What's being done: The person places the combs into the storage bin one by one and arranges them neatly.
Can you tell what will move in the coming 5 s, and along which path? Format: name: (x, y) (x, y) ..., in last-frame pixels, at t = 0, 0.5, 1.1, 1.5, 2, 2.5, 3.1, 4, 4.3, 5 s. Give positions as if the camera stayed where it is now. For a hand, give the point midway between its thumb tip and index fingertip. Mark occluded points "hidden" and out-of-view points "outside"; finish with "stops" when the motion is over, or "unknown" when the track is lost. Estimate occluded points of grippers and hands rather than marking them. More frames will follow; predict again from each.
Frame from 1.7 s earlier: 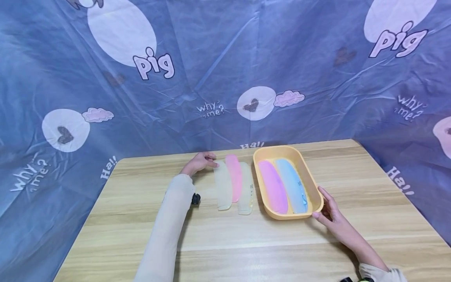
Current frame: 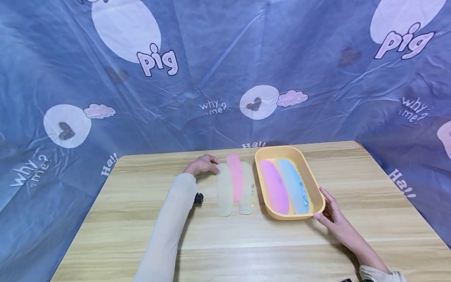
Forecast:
plain translucent cream comb: (225, 189) (226, 194) (227, 194) (227, 194) (228, 187) (230, 176) (239, 168) (263, 165) (268, 170) (272, 176)
left hand: (224, 168) (225, 173) (225, 175) (226, 172) (225, 164) (226, 153) (234, 144) (256, 140) (263, 144) (268, 151)

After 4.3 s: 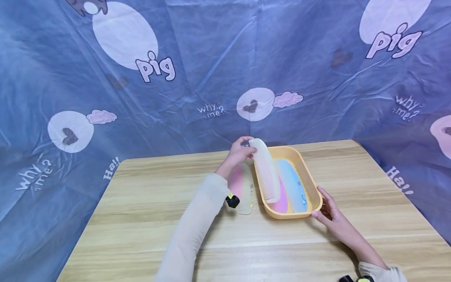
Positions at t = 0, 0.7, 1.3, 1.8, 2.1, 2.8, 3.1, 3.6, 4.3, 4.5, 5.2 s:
plain translucent cream comb: (266, 170) (269, 176) (268, 179) (269, 181) (271, 183) stops
left hand: (260, 145) (266, 152) (265, 155) (264, 157) (266, 160) (259, 156) (253, 154) (243, 153) (235, 157) (234, 157) (233, 161)

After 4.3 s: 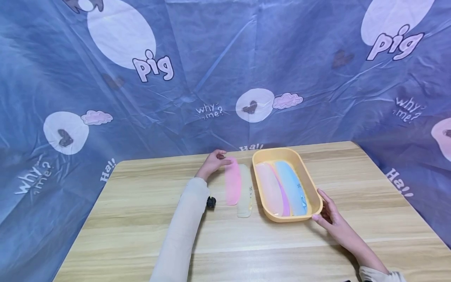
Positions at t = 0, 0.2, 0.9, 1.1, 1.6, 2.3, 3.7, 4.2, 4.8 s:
pink comb: (233, 181) (233, 181) (233, 180) (233, 180) (231, 179) (233, 183) (234, 196) stops
left hand: (233, 158) (233, 158) (231, 162) (232, 162) (232, 162) (232, 166) (231, 170) stops

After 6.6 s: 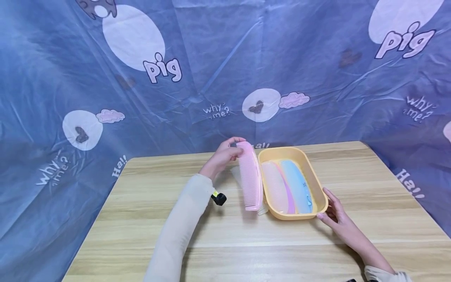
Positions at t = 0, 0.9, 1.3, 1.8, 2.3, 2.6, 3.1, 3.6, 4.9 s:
pink comb: (251, 175) (275, 163) (286, 168) (295, 174) (297, 180) stops
left hand: (249, 147) (271, 135) (281, 140) (290, 147) (293, 153) (295, 155) (297, 157) (295, 154) (262, 152)

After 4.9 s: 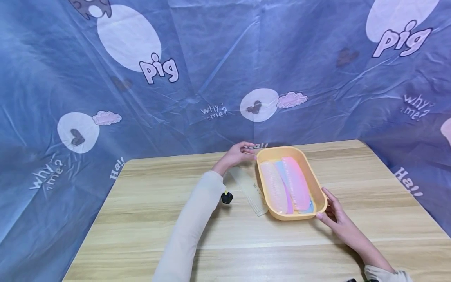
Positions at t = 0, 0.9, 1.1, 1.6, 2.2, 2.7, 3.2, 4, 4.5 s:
left hand: (260, 152) (249, 161) (247, 164) (242, 167) (240, 171) (240, 172) (240, 173) stops

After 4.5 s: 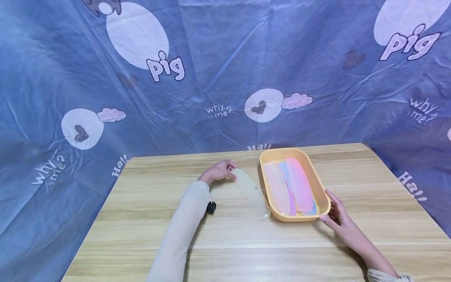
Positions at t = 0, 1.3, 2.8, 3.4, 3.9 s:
translucent cream comb with printed design: (252, 193) (251, 194) (254, 174) (268, 170) (274, 175)
left hand: (241, 175) (240, 171) (243, 149) (257, 145) (266, 148)

